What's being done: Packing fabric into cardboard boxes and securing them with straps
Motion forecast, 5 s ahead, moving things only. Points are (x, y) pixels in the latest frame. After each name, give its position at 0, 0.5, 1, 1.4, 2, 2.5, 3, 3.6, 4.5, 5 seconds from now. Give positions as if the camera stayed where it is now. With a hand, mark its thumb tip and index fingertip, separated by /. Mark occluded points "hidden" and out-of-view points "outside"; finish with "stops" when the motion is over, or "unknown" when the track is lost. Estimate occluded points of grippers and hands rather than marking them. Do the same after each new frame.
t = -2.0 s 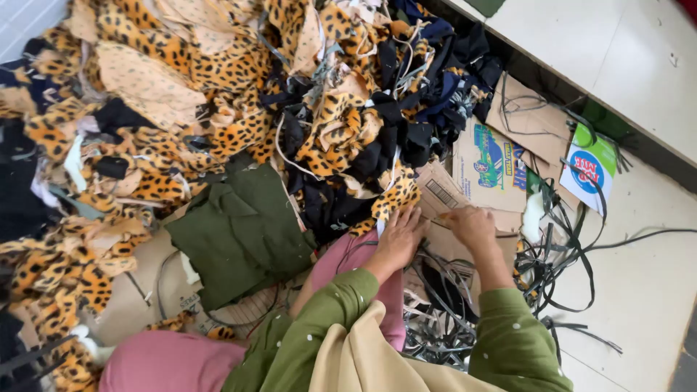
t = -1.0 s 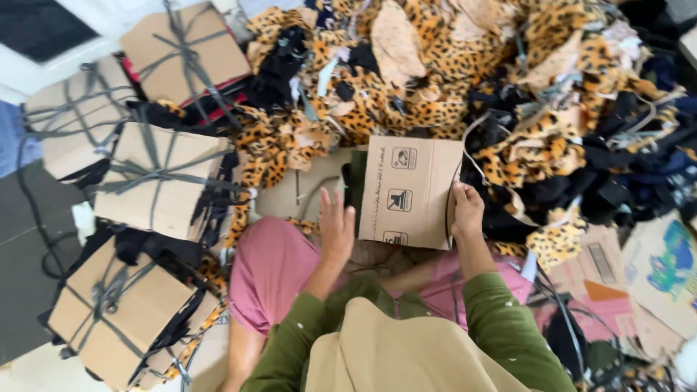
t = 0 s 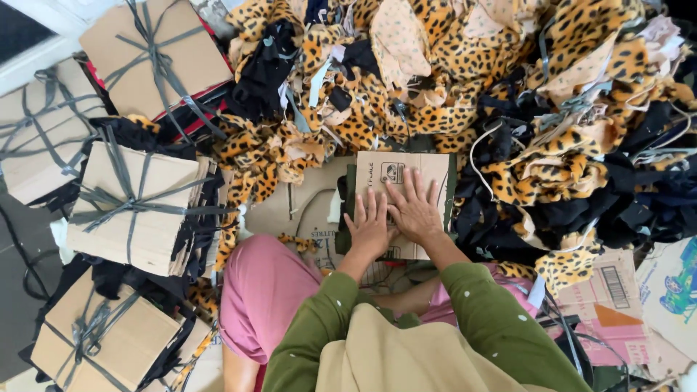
right hand: (384, 206)/(386, 182) (479, 254)/(479, 236) (474, 241)/(479, 225) (449, 244)/(446, 236) (445, 255)/(448, 243) (443, 257)/(448, 248) (447, 261)/(449, 244) (447, 250)/(449, 243) (439, 256)/(442, 243) (437, 255)/(448, 234)

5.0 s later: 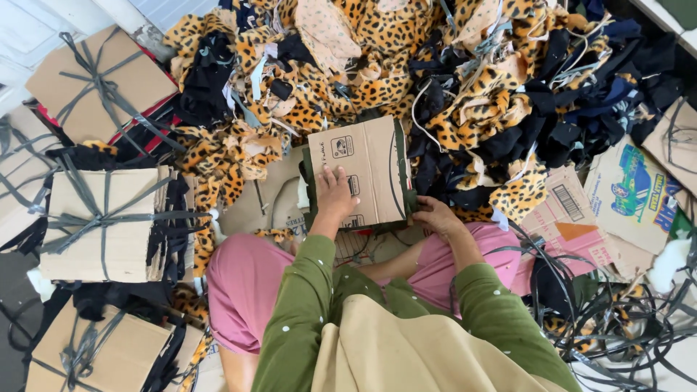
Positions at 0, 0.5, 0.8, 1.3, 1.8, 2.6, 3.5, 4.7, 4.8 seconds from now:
right hand: (407, 216)/(415, 196) (419, 208)/(419, 194) (422, 210)/(416, 207) (417, 203)/(424, 194) (416, 211)/(423, 194) (418, 208)/(414, 206) (412, 218)/(413, 209) stops

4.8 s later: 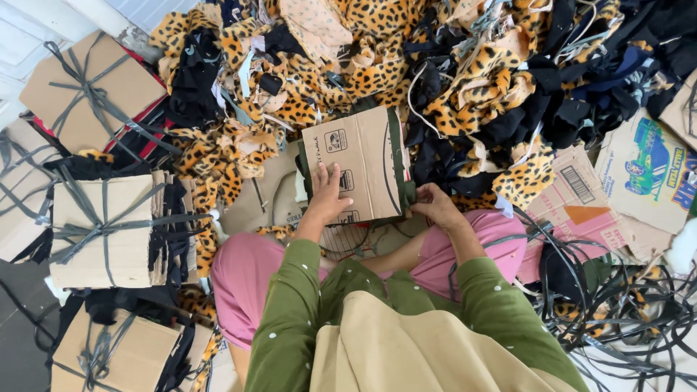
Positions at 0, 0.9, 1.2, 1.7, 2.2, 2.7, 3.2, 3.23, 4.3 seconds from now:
brown cardboard sheet with printed symbols: (352, 167) (352, 167) (353, 168) (349, 165) (344, 158) (328, 156) (330, 159) (330, 160) (332, 173)
stack of fabric with dark green top: (397, 162) (396, 159) (399, 162) (397, 157) (389, 152) (366, 149) (375, 152) (375, 153) (378, 163)
left hand: (351, 201)/(335, 167) (353, 201)/(336, 167) (354, 202)/(337, 167) (355, 198)/(329, 165) (349, 189)/(322, 159) (334, 189)/(305, 158) (337, 191)/(310, 160) (336, 191)/(310, 160) (335, 206)/(310, 175)
right hand: (408, 205)/(416, 190) (392, 199)/(400, 189) (392, 203)/(403, 194) (391, 195)/(414, 174) (386, 188)/(411, 169) (365, 189)/(391, 169) (372, 191)/(394, 173) (371, 192)/(393, 174) (382, 207)/(396, 188)

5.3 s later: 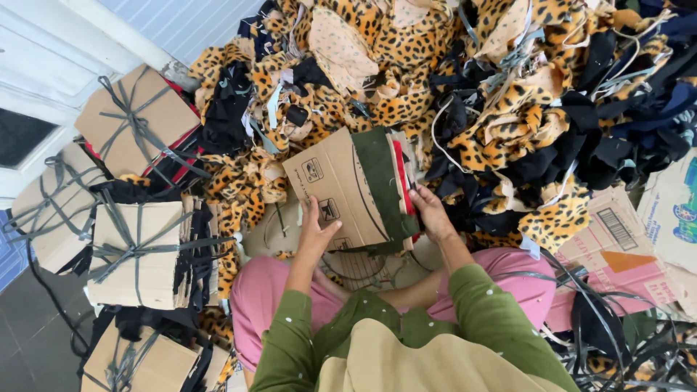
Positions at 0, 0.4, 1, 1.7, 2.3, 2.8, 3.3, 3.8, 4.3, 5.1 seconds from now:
brown cardboard sheet with printed symbols: (332, 192) (353, 186) (352, 203) (352, 209) (356, 209) (359, 206) (358, 207) (355, 207) (359, 205) (355, 197)
stack of fabric with dark green top: (382, 185) (401, 182) (399, 201) (404, 203) (411, 199) (336, 216) stops
dark gray plastic strap: (414, 187) (422, 197) (421, 235) (415, 200) (461, 237) (392, 196) (397, 200) (267, 252) (149, 317) (115, 273)
left hand: (341, 220)/(312, 195) (351, 217)/(331, 192) (345, 230)/(329, 203) (346, 238)/(329, 211) (348, 237)/(332, 207) (348, 234)/(332, 208) (338, 232)/(325, 210) (331, 222)/(324, 207) (390, 230)/(385, 209) (356, 214)/(361, 215)
right hand: (407, 191)/(403, 183) (426, 201)/(425, 201) (410, 240)/(412, 224) (428, 188)/(432, 190) (543, 169)/(527, 172) (436, 174)/(438, 169) (440, 178)/(444, 173) (429, 198)/(428, 186) (349, 246)/(335, 236) (280, 220)/(282, 220)

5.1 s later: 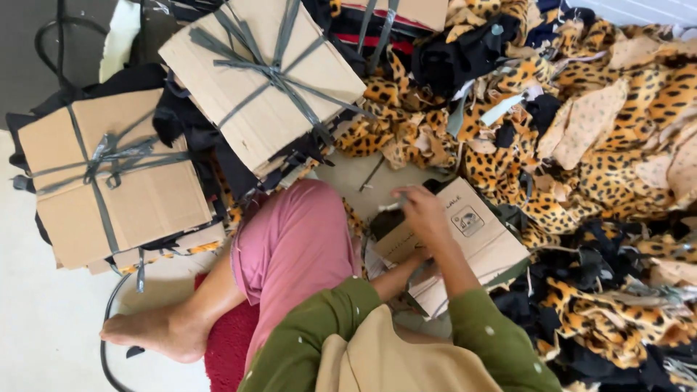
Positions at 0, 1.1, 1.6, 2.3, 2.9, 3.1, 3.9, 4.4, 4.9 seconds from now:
brown cardboard sheet with printed symbols: (457, 242) (476, 281) stops
dark gray plastic strap: (405, 203) (464, 279) (444, 274) (457, 278) (472, 277) (462, 273) (465, 270) (457, 266) (451, 266)
white fabric scrap: (390, 206) (390, 206) (473, 183) (649, 320) stops
left hand: (445, 255)/(442, 256) (462, 280)/(457, 279) (452, 282)/(448, 281) (462, 278)/(460, 278) (475, 277)/(472, 274) (469, 270)/(467, 269) (473, 272)/(475, 271) (459, 268)/(460, 266) (452, 263)/(450, 261)
right hand: (397, 196)/(397, 197) (497, 285)/(489, 282) (494, 203)/(497, 203) (483, 284)/(487, 275) (504, 284)/(500, 283) (529, 296)/(544, 284) (474, 278)/(477, 269) (462, 289)/(477, 269) (453, 283)/(455, 281)

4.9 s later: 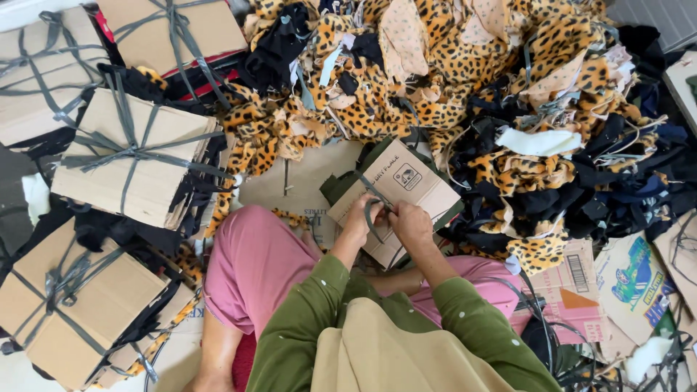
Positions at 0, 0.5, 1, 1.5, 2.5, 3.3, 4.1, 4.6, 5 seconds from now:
dark gray plastic strap: (384, 205) (390, 201) (386, 203) (384, 199) (389, 197) (385, 201) (383, 193) (387, 201) (377, 190)
left hand: (384, 202)/(384, 201) (388, 196)/(389, 192) (386, 202)/(387, 204) (389, 199)/(388, 199) (372, 190)/(375, 188) (378, 193)/(382, 194) (392, 195)/(388, 195) (391, 199)/(391, 197) (390, 199)/(390, 192)
right hand: (391, 216)/(395, 214) (398, 204)/(394, 210) (390, 213)/(397, 217) (396, 201)/(394, 213) (416, 194)/(422, 196) (398, 189)/(402, 188) (382, 187)/(387, 181) (411, 189)/(406, 185) (381, 175)/(380, 174)

